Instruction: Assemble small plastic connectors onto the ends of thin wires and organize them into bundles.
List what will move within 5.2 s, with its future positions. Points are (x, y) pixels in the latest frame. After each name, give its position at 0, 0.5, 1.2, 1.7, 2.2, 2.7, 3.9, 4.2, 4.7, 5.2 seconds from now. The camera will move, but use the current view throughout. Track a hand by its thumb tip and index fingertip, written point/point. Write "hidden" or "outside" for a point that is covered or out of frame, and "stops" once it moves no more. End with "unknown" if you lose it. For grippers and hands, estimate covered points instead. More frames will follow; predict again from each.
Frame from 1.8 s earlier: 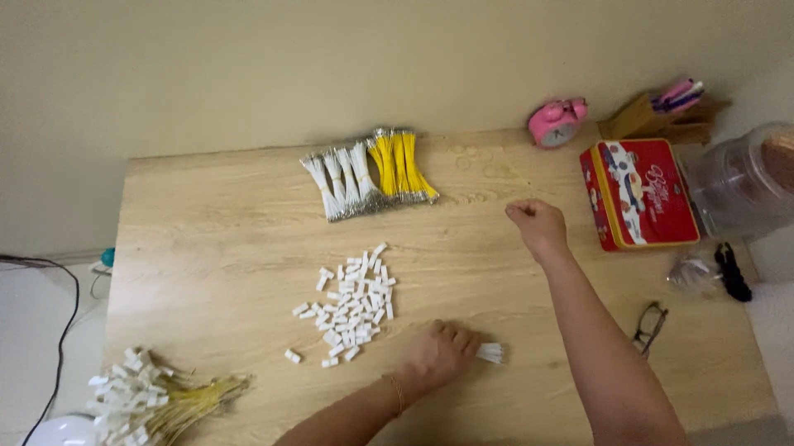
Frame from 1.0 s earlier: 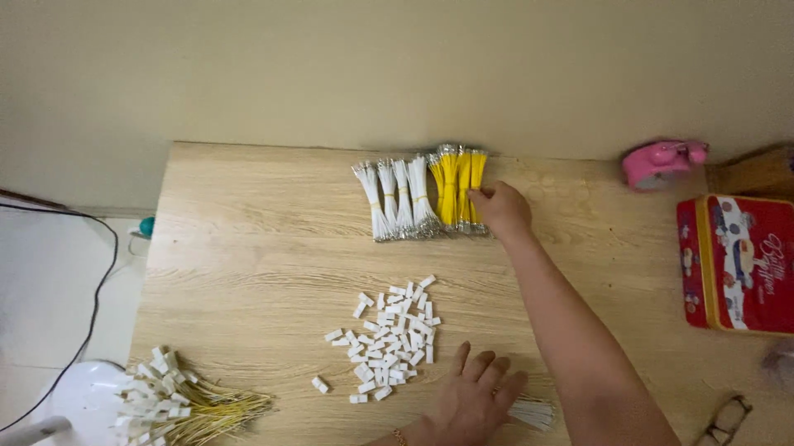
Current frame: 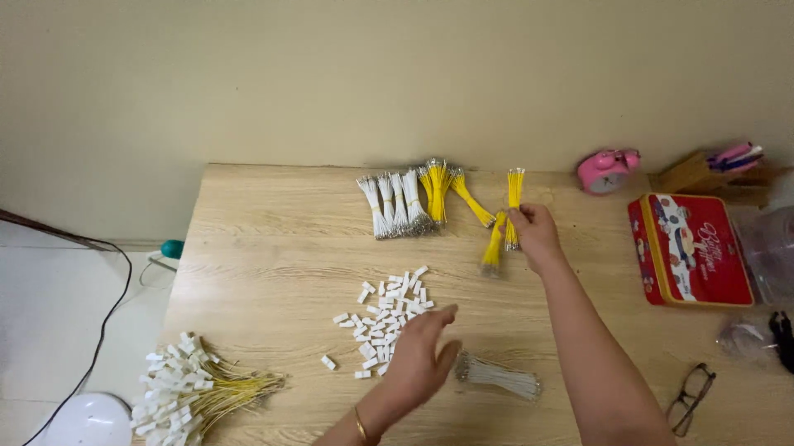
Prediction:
yellow wire bundle: (495, 242) (503, 264) (503, 264) (503, 264) (503, 264) (503, 264) (503, 264) (497, 283) (492, 318) (505, 344)
yellow wire bundle: (514, 208) (497, 242) (442, 258) (422, 186) (411, 187) (417, 186) (442, 203) stops
yellow wire bundle: hidden hidden hidden (494, 196) (454, 193) (458, 190) (466, 214) stops
yellow wire bundle: (470, 198) (470, 198) (470, 198) (470, 198) (446, 184) (446, 189) (457, 212) stops
left hand: (458, 344)/(455, 309) (488, 268)/(491, 268) (449, 272)/(439, 262) (432, 199)/(412, 197) (417, 200)/(402, 204) (424, 196)/(411, 201) (428, 336)/(433, 324) (484, 334)/(459, 315) (516, 399)/(502, 356) outside/(524, 404)
right hand: (512, 213)/(515, 210) (494, 255)/(500, 235) (482, 224)/(478, 219) (487, 209)/(496, 217) (455, 210)/(459, 209) (444, 206)/(448, 205) (507, 302)/(531, 298) (498, 330)/(507, 325) (524, 398)/(524, 393) (533, 423)/(538, 425)

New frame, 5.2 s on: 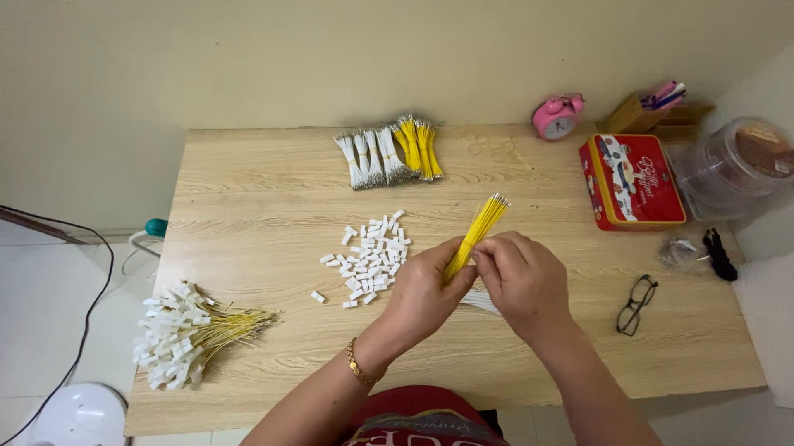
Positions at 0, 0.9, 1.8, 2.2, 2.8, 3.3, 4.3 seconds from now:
yellow wire bundle: (466, 245) (466, 248) (459, 261) (432, 252) (433, 244) (439, 267) (438, 275)
left hand: (475, 273)/(473, 240) (463, 271)/(473, 245) (444, 284)/(460, 254) (421, 262)/(433, 247) (428, 257)/(435, 231) (424, 281)/(442, 245) (427, 282)/(444, 262)
right hand: (479, 247)/(482, 248) (482, 258)/(485, 265) (513, 228)/(501, 221) (480, 258)/(476, 257) (471, 274)/(471, 283) (471, 249)/(473, 243) (474, 227)/(474, 227)

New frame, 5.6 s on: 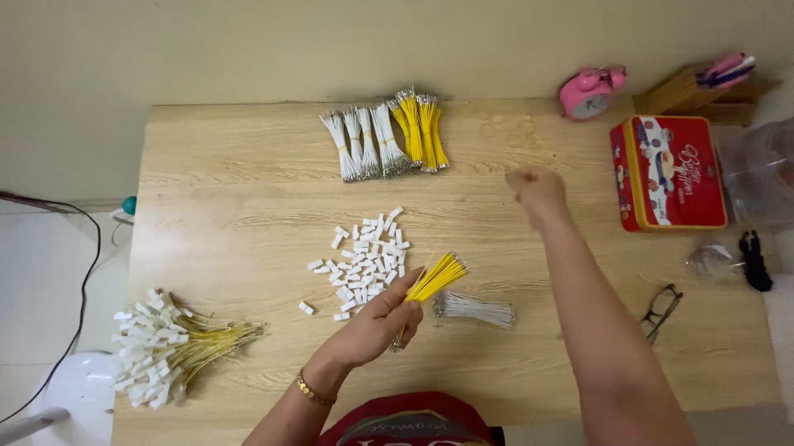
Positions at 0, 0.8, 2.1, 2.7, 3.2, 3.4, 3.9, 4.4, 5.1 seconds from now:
yellow wire bundle: (422, 289) (445, 303) (583, 313) stops
small bunch of white wires: hidden hidden hidden hidden hidden (467, 315) (497, 293) stops
left hand: (413, 304)/(424, 269) (437, 313)/(433, 268) (409, 313)/(414, 299) (389, 231)/(381, 212) (389, 229)/(387, 222) (409, 238)/(407, 228) (449, 329)/(451, 320) (449, 293)/(451, 274) (450, 292)/(458, 276)
right hand: (510, 177)/(511, 178) (507, 216)/(503, 209) (510, 309)/(513, 282) (452, 322)/(453, 317) (463, 332)/(459, 326) (477, 322)/(473, 317) (489, 299)/(486, 294) (480, 299)/(481, 306) (482, 302)/(481, 300)

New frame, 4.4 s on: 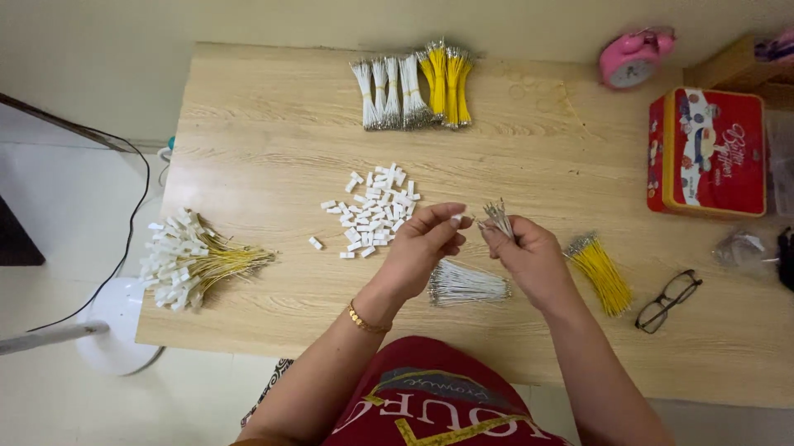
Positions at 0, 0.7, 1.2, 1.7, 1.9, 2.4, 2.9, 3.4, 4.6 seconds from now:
small bunch of white wires: (502, 225) (507, 222) (504, 231) (498, 226) (487, 233) (478, 217) (484, 201) (481, 213) (497, 221)
white plastic connector: (464, 222) (465, 228) (467, 224) (466, 224) (466, 225) (459, 213) (451, 204) stops
left hand: (456, 222)/(461, 207) (457, 221)/(468, 209) (450, 212)/(457, 216) (454, 211)/(452, 222) (460, 212)/(455, 222) (432, 195)/(420, 189) (409, 197)/(398, 191) (456, 211)/(459, 200) (446, 217)/(450, 205)
right hand: (485, 229)/(485, 236) (486, 232)/(485, 230) (485, 240)/(488, 236) (483, 241)/(488, 240) (482, 237)/(484, 236) (477, 226)/(477, 223) (484, 208)/(480, 211) (476, 226)/(475, 227) (477, 230)/(482, 235)

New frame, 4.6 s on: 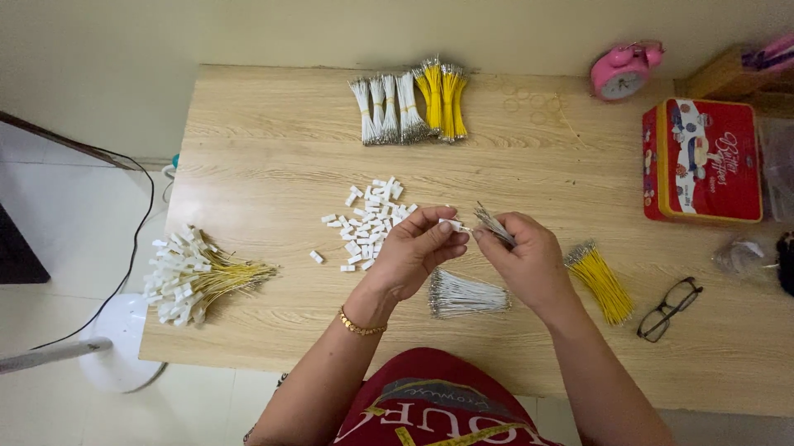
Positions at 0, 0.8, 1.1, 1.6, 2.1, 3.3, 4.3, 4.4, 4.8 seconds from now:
small bunch of white wires: (496, 227) (496, 227) (495, 229) (483, 224) (476, 230) (482, 227) (491, 213) stops
left hand: (447, 224)/(450, 212) (445, 220)/(448, 209) (442, 219)/(447, 209) (450, 225)/(451, 213) (427, 210)/(420, 195) (434, 215)/(432, 204) (455, 219)/(457, 228) (454, 217)/(456, 226) (447, 222)/(454, 213)
right hand: (477, 236)/(482, 240) (477, 235)/(486, 240) (478, 240)/(482, 239) (474, 239)/(475, 238) (474, 243)/(475, 242) (474, 232)/(477, 234) (483, 217)/(475, 228) (479, 218)/(475, 228) (477, 230)/(481, 230)

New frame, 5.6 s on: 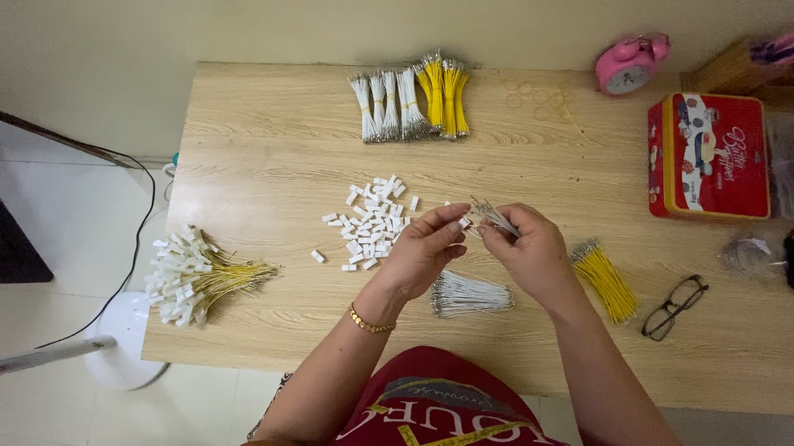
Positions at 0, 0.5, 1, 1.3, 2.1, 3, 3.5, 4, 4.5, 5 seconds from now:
small bunch of white wires: (499, 219) (492, 226) (486, 233) (484, 239) (505, 223) (492, 228) (484, 230) (474, 234) (493, 225) (498, 216)
left hand: (460, 226)/(466, 207) (453, 223)/(464, 218) (453, 223)/(460, 224) (458, 233)/(462, 232) (423, 209)/(419, 204) (452, 230)/(455, 210) (451, 228)/(456, 217) (438, 229)/(437, 219) (403, 202)/(403, 202) (397, 204)/(393, 193)
right hand: (479, 230)/(487, 229) (476, 239)/(479, 233) (478, 244)/(479, 241) (476, 249)/(486, 251) (492, 234)/(492, 232) (473, 238)/(480, 231) (475, 240)/(475, 235) (475, 248)/(474, 251) (490, 231)/(488, 230) (484, 224)/(483, 221)

